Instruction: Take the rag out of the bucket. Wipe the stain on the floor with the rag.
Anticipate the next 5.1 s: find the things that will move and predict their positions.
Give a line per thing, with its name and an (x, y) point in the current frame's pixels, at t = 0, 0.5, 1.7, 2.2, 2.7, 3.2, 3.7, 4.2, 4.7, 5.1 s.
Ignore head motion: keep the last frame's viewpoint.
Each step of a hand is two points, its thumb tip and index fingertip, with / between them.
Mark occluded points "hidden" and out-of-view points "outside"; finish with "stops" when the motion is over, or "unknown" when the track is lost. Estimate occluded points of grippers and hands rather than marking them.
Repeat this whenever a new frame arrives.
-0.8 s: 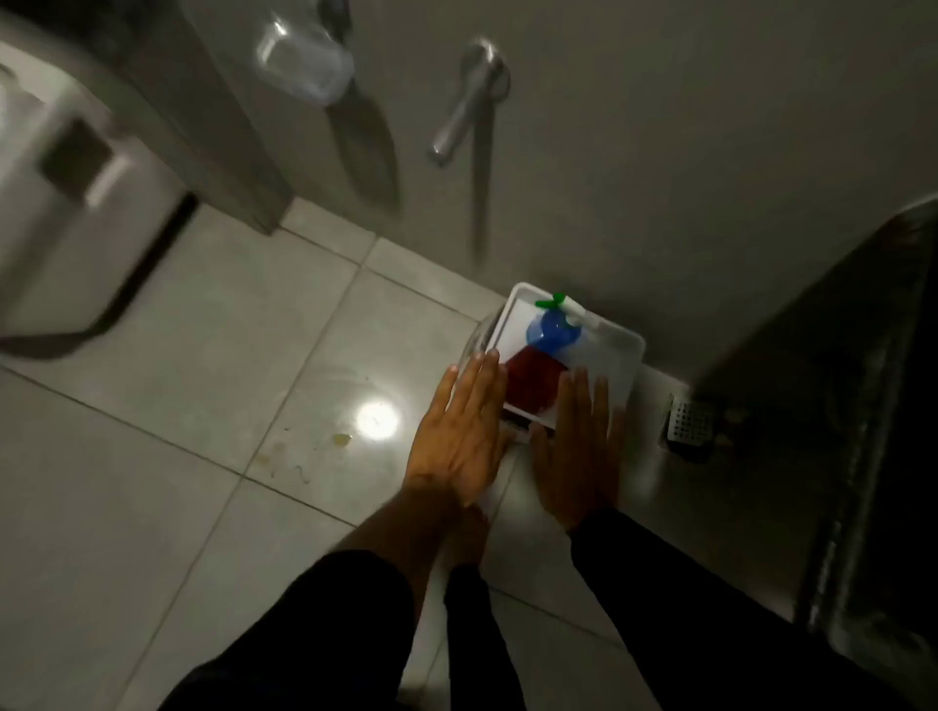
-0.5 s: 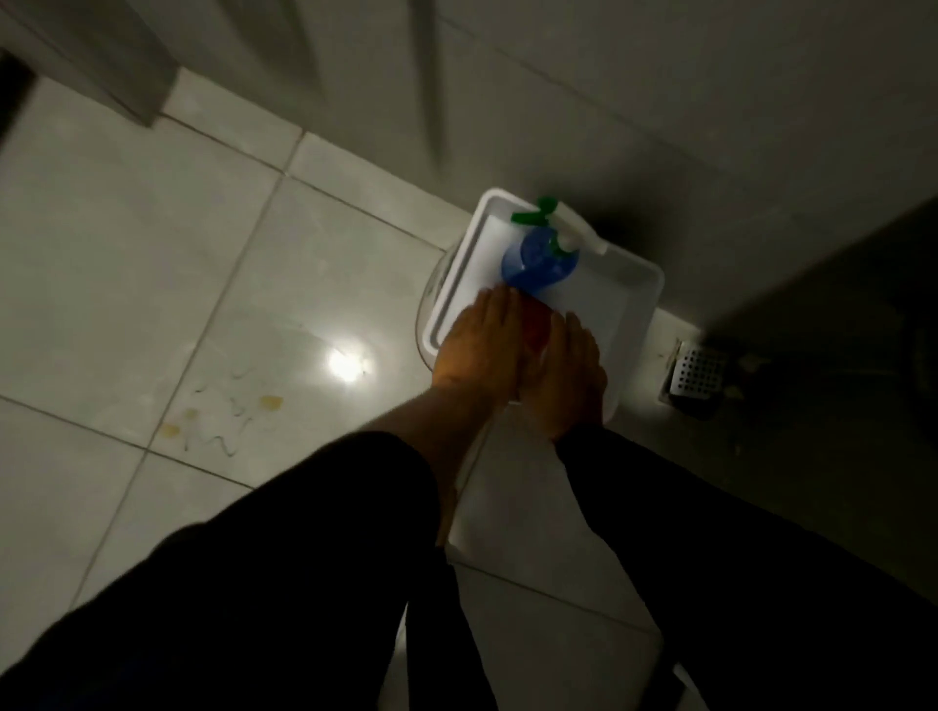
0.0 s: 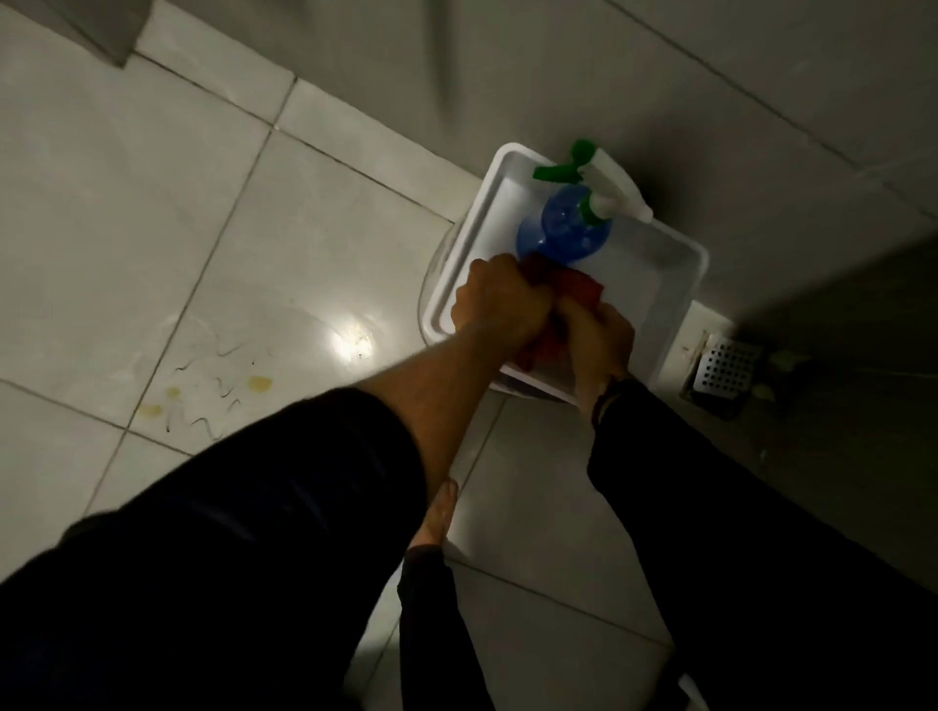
red rag: (560, 311) (104, 467) (153, 492) (199, 364) (207, 468) (70, 460) (172, 341) (194, 472) (193, 508) (145, 361)
left hand: (546, 270)/(528, 279) (260, 406)/(272, 371) (156, 480)/(114, 470) stops
right hand: (553, 305)/(553, 297) (276, 407)/(283, 381) (249, 470)/(216, 441) (247, 339)/(254, 297) (285, 446)/(279, 418) (141, 450)/(107, 417) (205, 311)/(208, 273) (280, 458)/(253, 433) (276, 500)/(249, 474) (172, 345)/(170, 298)

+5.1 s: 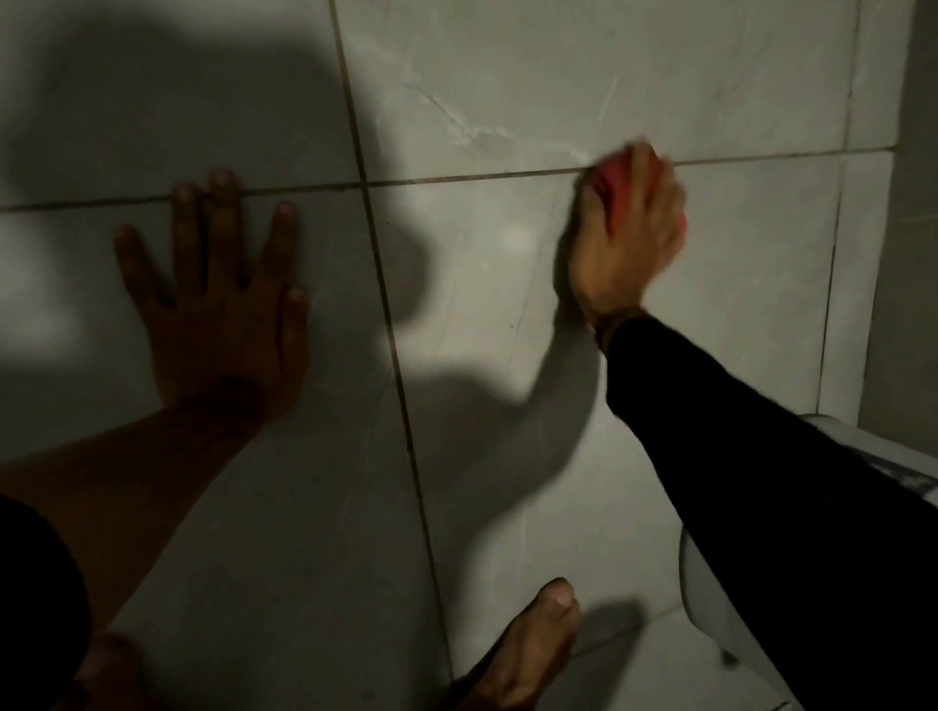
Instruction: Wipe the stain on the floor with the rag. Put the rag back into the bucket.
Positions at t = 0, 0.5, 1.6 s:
red rag: (630, 198) (590, 366) outside
left hand: (289, 290)/(268, 204) (289, 291)/(272, 206) outside
right hand: (560, 186)/(618, 139) (555, 377)/(598, 326) outside

